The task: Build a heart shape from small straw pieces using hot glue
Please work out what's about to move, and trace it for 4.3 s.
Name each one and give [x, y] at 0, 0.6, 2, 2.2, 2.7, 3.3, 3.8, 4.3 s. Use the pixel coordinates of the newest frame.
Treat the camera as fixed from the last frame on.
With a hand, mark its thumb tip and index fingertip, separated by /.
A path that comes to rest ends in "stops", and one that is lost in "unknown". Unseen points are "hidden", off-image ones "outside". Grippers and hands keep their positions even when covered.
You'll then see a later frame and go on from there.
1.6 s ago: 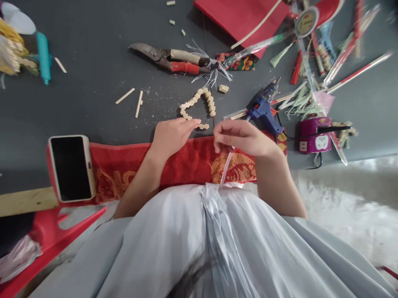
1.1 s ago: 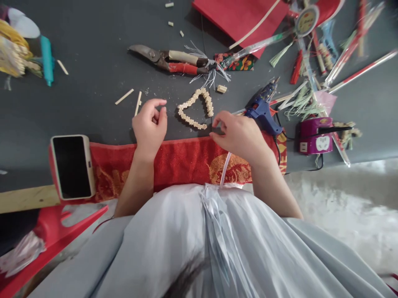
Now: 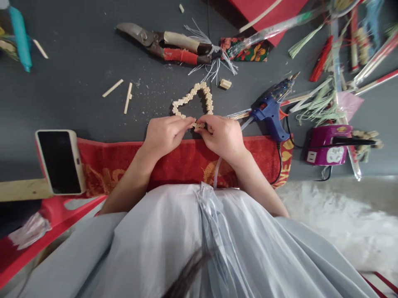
left hand: [190, 126]/[194, 121] [191, 125]/[195, 121] [155, 120]/[140, 140] [152, 123]/[140, 142] [150, 125]/[135, 145] [182, 129]/[190, 119] [186, 128]/[190, 124] [187, 128]/[190, 123]
right hand: [199, 128]/[197, 126] [201, 131]/[201, 121] [201, 136]/[200, 126] [198, 136]/[198, 126] [197, 135]/[198, 127] [196, 133]/[195, 127] stops

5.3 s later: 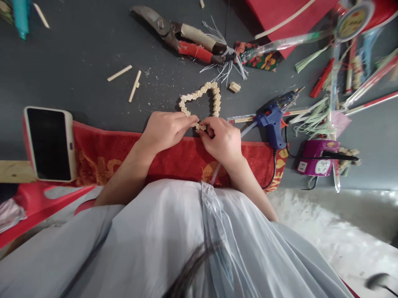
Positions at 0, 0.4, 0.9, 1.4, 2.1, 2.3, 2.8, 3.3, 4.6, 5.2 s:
left hand: [193, 124]/[196, 120] [193, 124]/[196, 120] [193, 124]/[196, 120] [193, 124]/[197, 120] [192, 123]/[198, 117] [189, 120]/[196, 111] [187, 121]/[193, 116] [189, 124]/[196, 117] [157, 111]/[138, 126] [178, 134]/[172, 114]
right hand: [202, 130]/[200, 127] [201, 129]/[200, 125] [202, 130]/[201, 126] [203, 130]/[201, 126] [202, 131]/[201, 126] [201, 132]/[200, 124] [201, 132]/[202, 126] [203, 131]/[203, 125] [216, 128]/[219, 133] [229, 113]/[220, 89]

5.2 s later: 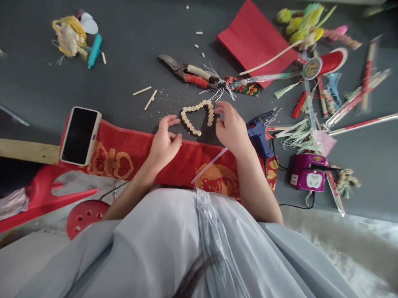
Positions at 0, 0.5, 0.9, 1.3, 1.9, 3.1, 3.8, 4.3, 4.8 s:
left hand: [179, 136]/[176, 120] [194, 143]/[183, 104] [197, 136]/[182, 99] [192, 134]/[180, 98] [182, 129]/[177, 109] [178, 127]/[178, 113] [179, 125]/[184, 117] [180, 127]/[186, 121] [180, 127]/[186, 121]
right hand: [221, 123]/[214, 105] [206, 123]/[211, 108] [208, 123]/[211, 107] [206, 125]/[210, 109] [193, 112]/[185, 110] [191, 113]/[187, 116] [189, 110]/[186, 111] [188, 109]/[186, 113] [193, 105]/[189, 104]

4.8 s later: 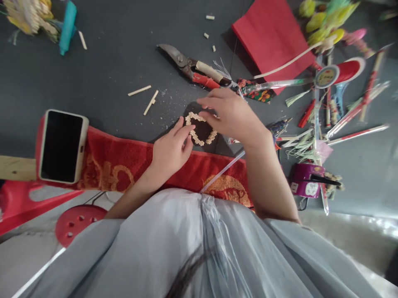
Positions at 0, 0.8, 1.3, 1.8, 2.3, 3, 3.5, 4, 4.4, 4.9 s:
right hand: [203, 112]/[197, 110] [226, 126]/[219, 115] [210, 144]/[209, 137] [197, 143]/[198, 142] [199, 141]/[198, 143] [199, 140]/[198, 141] [200, 141]/[198, 141] [201, 141]/[199, 142] [201, 141]/[199, 143] [202, 141]/[200, 139]

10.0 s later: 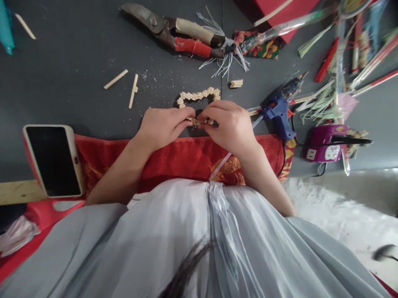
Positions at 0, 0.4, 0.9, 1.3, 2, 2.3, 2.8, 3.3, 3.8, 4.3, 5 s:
left hand: [187, 122]/[191, 117] [188, 122]/[191, 117] [189, 122]/[191, 117] [191, 122]/[191, 115] [193, 123]/[191, 116] [190, 124]/[190, 116] [190, 124]/[191, 117] [191, 123]/[191, 117] [192, 122]/[191, 116] [191, 123]/[192, 117] [180, 125]/[185, 129]
right hand: [206, 121]/[198, 121] [206, 124]/[200, 122] [201, 126]/[200, 124] [198, 126]/[201, 124] [204, 126]/[200, 127] [207, 125]/[200, 125] [203, 126]/[203, 126] stops

